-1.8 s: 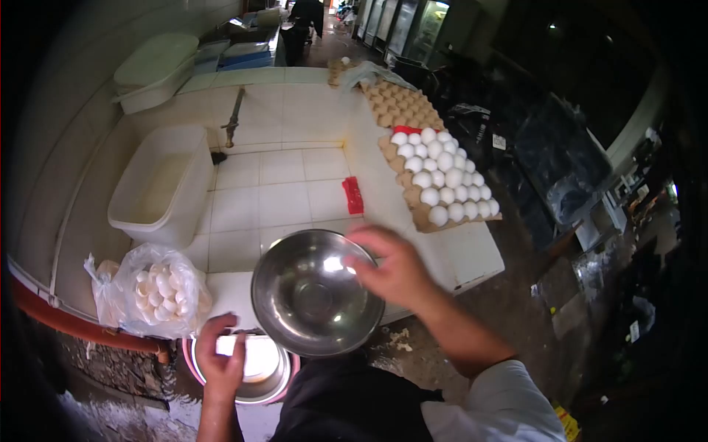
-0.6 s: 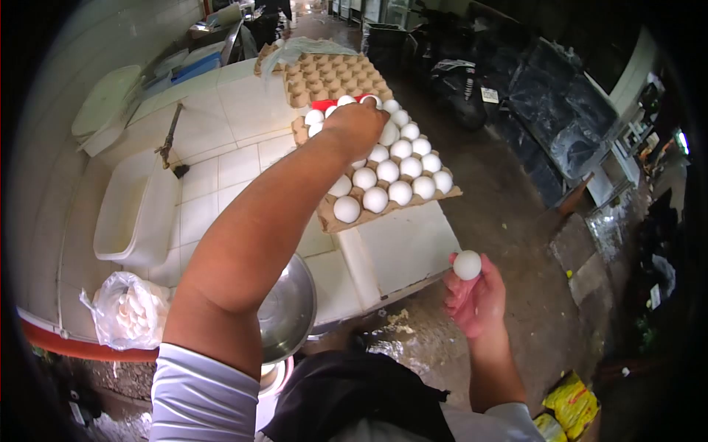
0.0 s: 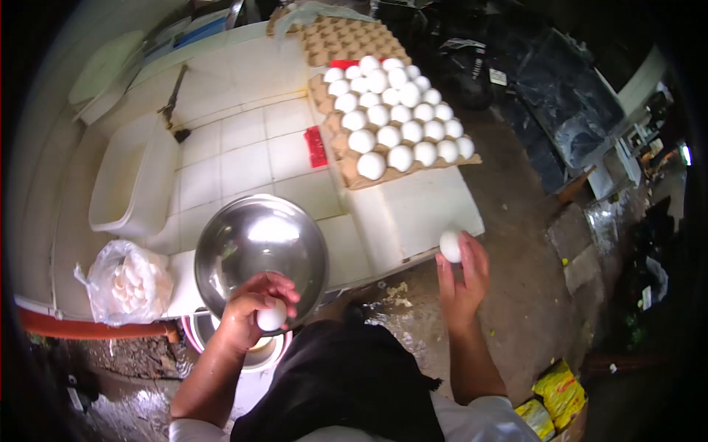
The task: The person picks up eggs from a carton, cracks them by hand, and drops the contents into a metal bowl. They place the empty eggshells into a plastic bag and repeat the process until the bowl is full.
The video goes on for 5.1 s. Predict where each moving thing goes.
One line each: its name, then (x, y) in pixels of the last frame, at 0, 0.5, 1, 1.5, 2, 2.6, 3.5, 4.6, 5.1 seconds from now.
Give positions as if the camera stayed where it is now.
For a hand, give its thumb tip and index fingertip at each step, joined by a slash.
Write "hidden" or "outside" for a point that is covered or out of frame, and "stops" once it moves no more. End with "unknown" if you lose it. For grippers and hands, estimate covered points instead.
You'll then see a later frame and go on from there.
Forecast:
white egg: (451, 246) (302, 273) (251, 280) (249, 259) (249, 255) (219, 281) hidden hidden hidden
white egg: (271, 315) (233, 303) hidden hidden hidden hidden (196, 322) (297, 271) (254, 271)
left hand: (268, 300)/(286, 283) (256, 305)/(248, 275) (249, 292)/(244, 271) (242, 265)/(241, 252) (238, 262)/(238, 250) (220, 289)/(205, 275) (160, 314)/(188, 287) (271, 293)/(261, 257) (250, 281)/(243, 261)
right hand: (441, 256)/(459, 236) (316, 260)/(297, 262) (252, 258)/(250, 271) (247, 237)/(251, 252) (246, 235)/(250, 249) (216, 265)/(221, 278) (211, 333)/(188, 308) (310, 257)/(292, 264) (259, 255)/(257, 261)

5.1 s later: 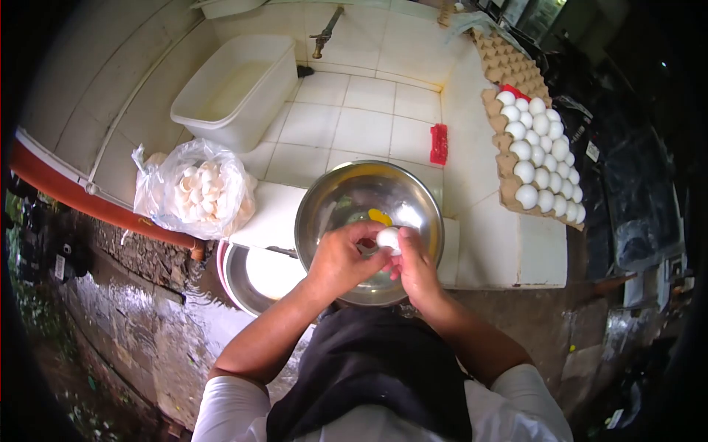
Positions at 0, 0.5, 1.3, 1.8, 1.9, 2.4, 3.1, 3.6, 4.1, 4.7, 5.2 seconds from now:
white egg: (389, 241) (388, 218) (199, 189) hidden hidden hidden hidden hidden hidden hidden hidden
white egg: (560, 148) (560, 148) (560, 148) (560, 148) (560, 148) (563, 148) (583, 248) (539, 285) (543, 284) (382, 257) (379, 247)
white egg: (541, 125) (541, 125) (541, 125) (541, 125) (541, 125) (544, 125) (549, 114) (341, 315) (331, 303) (352, 278) (360, 263)
left hand: (385, 250)/(384, 226) (371, 225)/(374, 204) (173, 198)/(159, 181) (273, 193)/(266, 167) (357, 197)/(355, 170) (552, 139)/(548, 123) (562, 131)/(555, 99) (354, 294)/(361, 290) (349, 284)/(355, 274) (376, 274)/(367, 249) (376, 256)/(370, 238)
right hand: (405, 228)/(388, 231) (392, 220)/(400, 205) (203, 186)/(212, 193) (478, 210)/(472, 188) (552, 185)/(551, 166) (556, 150)/(568, 146) (598, 248)/(579, 236) (527, 291)/(546, 277) (535, 292)/(555, 279) (395, 237)/(378, 247) (387, 232)/(377, 239)

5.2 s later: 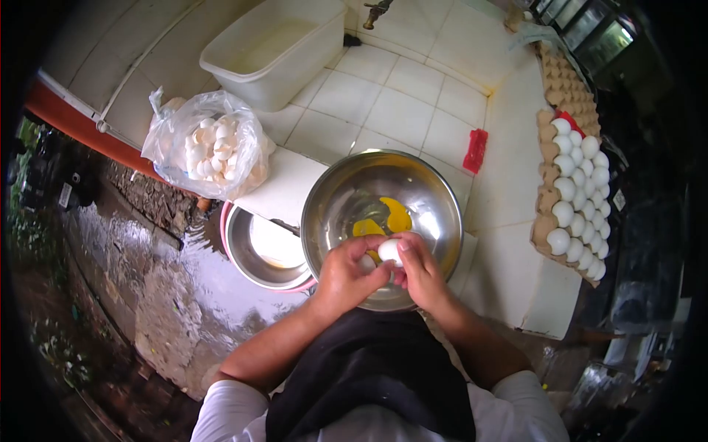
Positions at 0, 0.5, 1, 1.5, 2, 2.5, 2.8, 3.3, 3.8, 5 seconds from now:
white egg: (391, 252) (389, 246) (394, 224) (357, 236) hidden hidden hidden hidden hidden hidden
white egg: (366, 263) (352, 260) (337, 256) (322, 253) (243, 279) (290, 285) (558, 339) (559, 348) (414, 267) (405, 226)
left hand: (386, 263)/(384, 241) (387, 253)/(382, 233) (362, 238)/(367, 210) (358, 250)/(353, 220) (259, 251)/(260, 238) (270, 239)/(328, 218) (360, 291)/(373, 255) (383, 292)/(393, 259) (401, 274)/(410, 242) (389, 233)/(402, 208)
right hand: (404, 240)/(390, 243) (403, 229)/(387, 236) (399, 228)/(415, 205) (377, 219)/(365, 226) (209, 117)/(224, 131) (323, 297)/(320, 258) (539, 336)/(565, 324) (540, 343)/(565, 333) (438, 252)/(413, 241) (420, 220)/(415, 216)

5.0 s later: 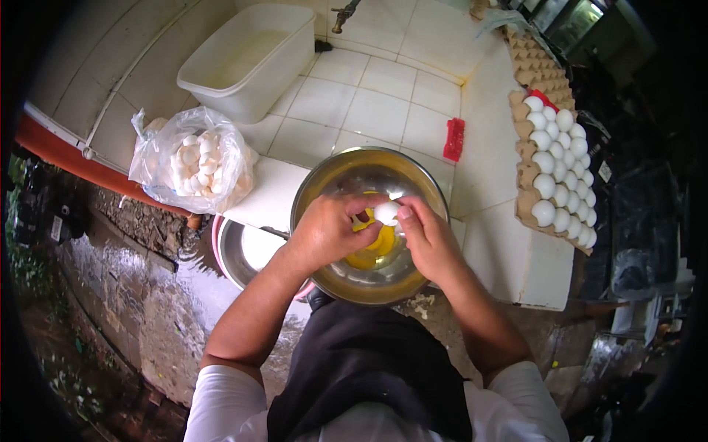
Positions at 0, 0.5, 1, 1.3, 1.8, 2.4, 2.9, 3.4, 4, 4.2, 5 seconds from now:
white egg: (388, 213) (279, 205) hidden hidden hidden hidden hidden hidden hidden hidden hidden
white egg: (579, 146) (579, 146) (579, 146) (579, 146) (582, 147) (592, 290) (554, 317) (464, 273) (394, 240) (395, 234) (260, 218)
white egg: (564, 120) (564, 120) (564, 120) (564, 120) (564, 120) (574, 108) (415, 239) (378, 264) hidden hidden (234, 237)
left hand: (375, 224)/(384, 198) (250, 237)/(245, 219) (260, 254)/(258, 236) (374, 228)/(378, 199) (571, 155)/(562, 133) (573, 116)/(575, 93) (428, 207)/(433, 213) (407, 281)/(418, 243) (387, 247)/(390, 228) (388, 240)/(393, 221) (256, 232)/(234, 208)
right hand: (403, 207)/(399, 206) (290, 183)/(271, 203) (267, 205)/(275, 176) (562, 207)/(562, 184) (578, 147)/(588, 143) (606, 286)/(590, 275) (545, 320)/(568, 311) (487, 275)/(466, 253) (409, 223)/(388, 232) (407, 219)/(394, 226) (255, 197)/(250, 215)

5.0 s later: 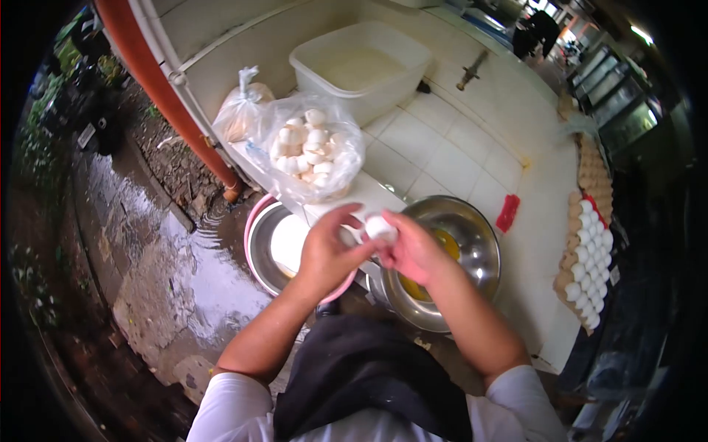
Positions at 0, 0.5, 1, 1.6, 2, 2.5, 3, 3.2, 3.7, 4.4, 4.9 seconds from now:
white egg: (348, 236) (350, 258) (557, 364) (554, 353) (493, 301) (472, 288) (487, 272) (470, 275) (336, 169) hidden hidden
left hand: (377, 240)/(359, 210) (320, 214)/(358, 219) (510, 334)/(508, 313) (505, 327)/(515, 304) (489, 308)/(498, 289) (467, 292)/(469, 278) (468, 271)/(477, 254) (463, 281)/(468, 262) (327, 234)/(313, 210) (489, 274)/(501, 252) (576, 319)/(590, 302)
right hand: (388, 209)/(372, 223) (353, 286)/(355, 246) (543, 366)/(563, 357) (562, 358)/(559, 342) (509, 295)/(486, 289) (490, 279)/(466, 282) (492, 276)/(498, 268) (486, 270)/(466, 274) (341, 146)/(325, 159) (583, 290)/(585, 271) (614, 248)/(620, 232)

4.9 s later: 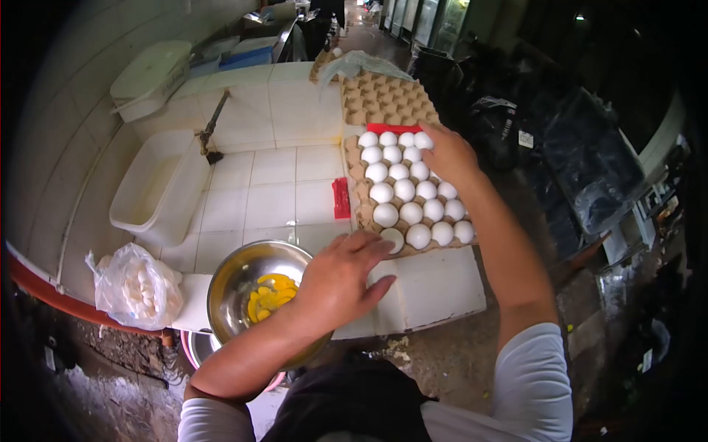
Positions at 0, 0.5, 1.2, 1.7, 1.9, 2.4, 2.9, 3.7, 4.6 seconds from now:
white egg: (424, 140) (444, 131) (458, 311) (446, 324) (365, 330) (285, 327) (276, 314) (235, 325) hidden
white egg: (391, 240) (394, 240) (260, 349) (258, 357) (267, 343) hidden hidden (200, 356) (220, 366)
left hand: (390, 278)/(393, 246) (388, 251)/(392, 227) (255, 326)/(272, 319) (262, 336)/(274, 325) (290, 360)/(291, 324) (268, 340)/(265, 320) (259, 321)/(258, 304) (210, 349)/(191, 327) (187, 355)/(220, 336)
right hand: (429, 144)/(423, 123) (439, 136)/(446, 121) (451, 324)/(472, 302) (434, 339)/(458, 317) (378, 332)/(353, 318) (281, 314)/(274, 321) (269, 301)/(271, 308) (223, 315)/(217, 325) (224, 380)/(206, 354)

